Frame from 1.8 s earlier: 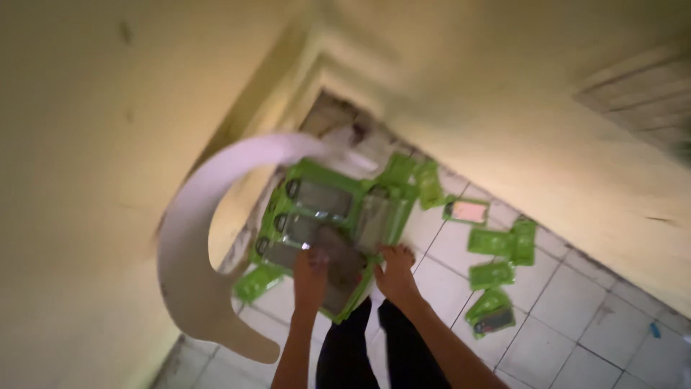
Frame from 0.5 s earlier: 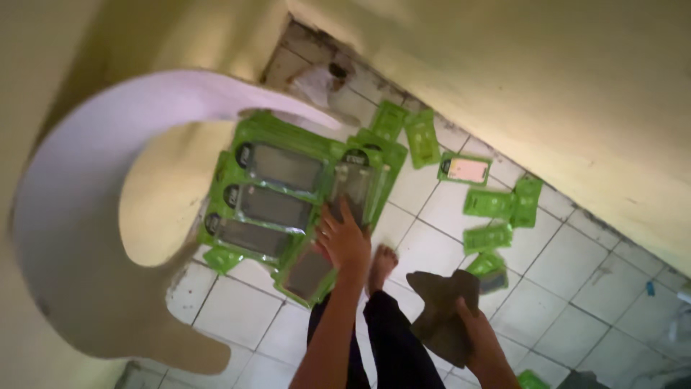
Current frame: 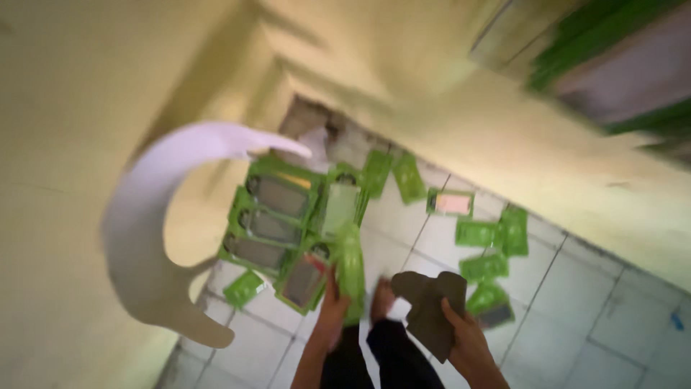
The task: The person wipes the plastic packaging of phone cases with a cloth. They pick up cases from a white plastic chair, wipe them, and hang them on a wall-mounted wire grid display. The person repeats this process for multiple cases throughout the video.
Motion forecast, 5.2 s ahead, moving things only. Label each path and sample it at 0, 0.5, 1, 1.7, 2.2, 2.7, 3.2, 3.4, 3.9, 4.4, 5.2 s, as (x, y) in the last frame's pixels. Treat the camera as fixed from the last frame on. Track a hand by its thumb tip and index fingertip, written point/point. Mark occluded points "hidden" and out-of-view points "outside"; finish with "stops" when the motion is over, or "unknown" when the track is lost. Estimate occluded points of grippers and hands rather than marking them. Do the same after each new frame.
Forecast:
dark brown cloth: (430, 310) (433, 348) (574, 380) outside outside (296, 255) (306, 226) hidden hidden hidden hidden
smoky gray phone case in green packet: (350, 270) (371, 262) outside outside outside (228, 354) (273, 309) (306, 259) hidden hidden hidden
left hand: (353, 292)/(334, 262) (363, 337)/(386, 295) outside/(388, 341) outside/(423, 343) outside/(133, 325) (176, 352)/(207, 327) (229, 288)/(243, 284) (269, 231)/(270, 231) unknown
right hand: (439, 317)/(438, 297) outside/(385, 335) outside/(487, 377) outside outside/(355, 358) (301, 253)/(308, 249) (349, 238)/(353, 236) (395, 243)/(394, 234) unknown

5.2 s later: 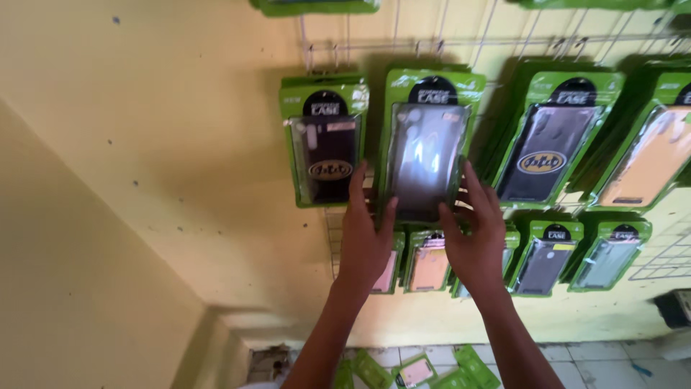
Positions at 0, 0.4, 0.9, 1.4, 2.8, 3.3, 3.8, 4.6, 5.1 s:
left hand: (393, 203)/(363, 166) (321, 345)/(310, 321) outside outside outside outside outside outside outside
right hand: (444, 208)/(465, 163) (388, 342)/(389, 315) outside outside outside outside outside outside outside

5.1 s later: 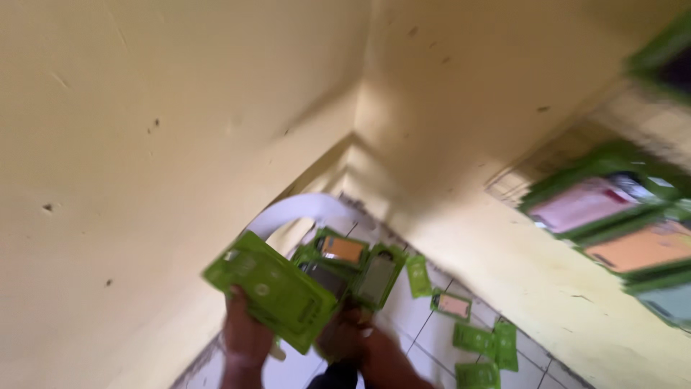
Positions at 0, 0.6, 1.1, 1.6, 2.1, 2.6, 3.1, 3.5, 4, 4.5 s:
dark brown cloth: (341, 337) (343, 289) hidden hidden hidden hidden hidden (355, 272) (349, 293) (341, 296)
dark blue-edged phone case in green packet: (272, 292) (283, 353) (448, 258) outside hidden hidden hidden hidden hidden hidden
left hand: (239, 290)/(259, 273) (251, 355)/(264, 344) (442, 285)/(435, 244) unknown
right hand: (357, 348)/(345, 330) (350, 283)/(354, 275) (454, 284)/(461, 263) unknown

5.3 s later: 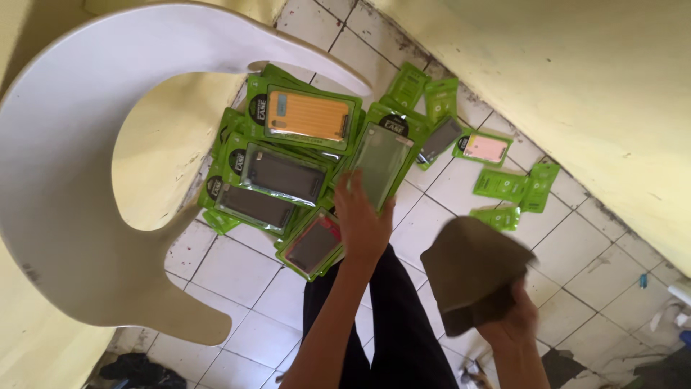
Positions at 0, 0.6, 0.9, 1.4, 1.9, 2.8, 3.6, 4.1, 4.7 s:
dark brown cloth: (475, 272) (497, 277) (562, 358) outside hidden hidden hidden (359, 312) (307, 164)
pale green phone case in green packet: (380, 162) (388, 177) (440, 357) hidden outside hidden hidden hidden (207, 374)
left hand: (390, 200)/(361, 172) (395, 218)/(360, 172) (397, 365)/(430, 307) unknown
right hand: (520, 280)/(491, 255) (533, 297)/(526, 271) outside outside unknown

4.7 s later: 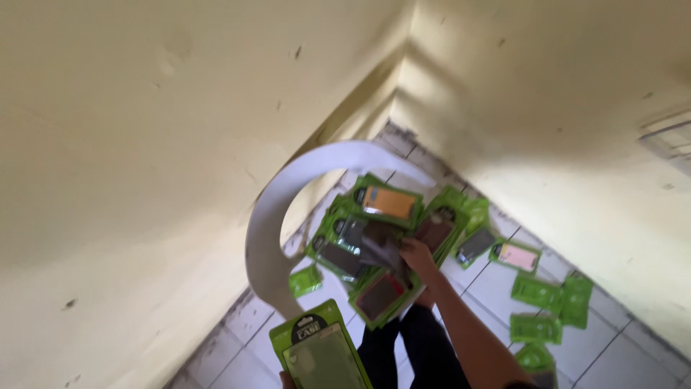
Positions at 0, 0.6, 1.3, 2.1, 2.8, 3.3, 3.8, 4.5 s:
dark brown cloth: (382, 246) hidden hidden hidden (393, 246) (393, 246) (382, 249) (500, 320)
pale green phone case in green packet: (322, 354) (586, 289) hidden hidden hidden hidden hidden hidden
left hand: (298, 360)/(315, 342) (543, 237)/(558, 219) unknown
right hand: (396, 255)/(397, 245) (654, 359)/outside unknown

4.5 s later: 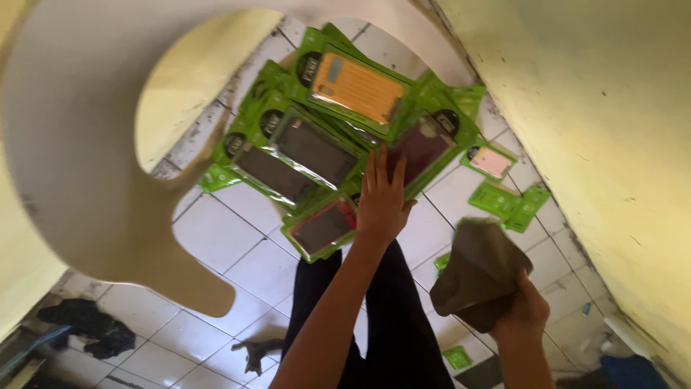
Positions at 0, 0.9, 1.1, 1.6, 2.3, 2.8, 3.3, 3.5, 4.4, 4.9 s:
dark brown cloth: (482, 274) (570, 333) outside outside outside outside hidden outside (382, 174) outside
maroon phone case in green packet: (421, 148) (474, 242) outside outside hidden hidden hidden outside outside outside
left hand: (410, 199)/(398, 157) (433, 279)/(429, 223) outside/(521, 356) outside unknown
right hand: (521, 269)/(499, 252) (578, 342)/(570, 317) outside outside unknown

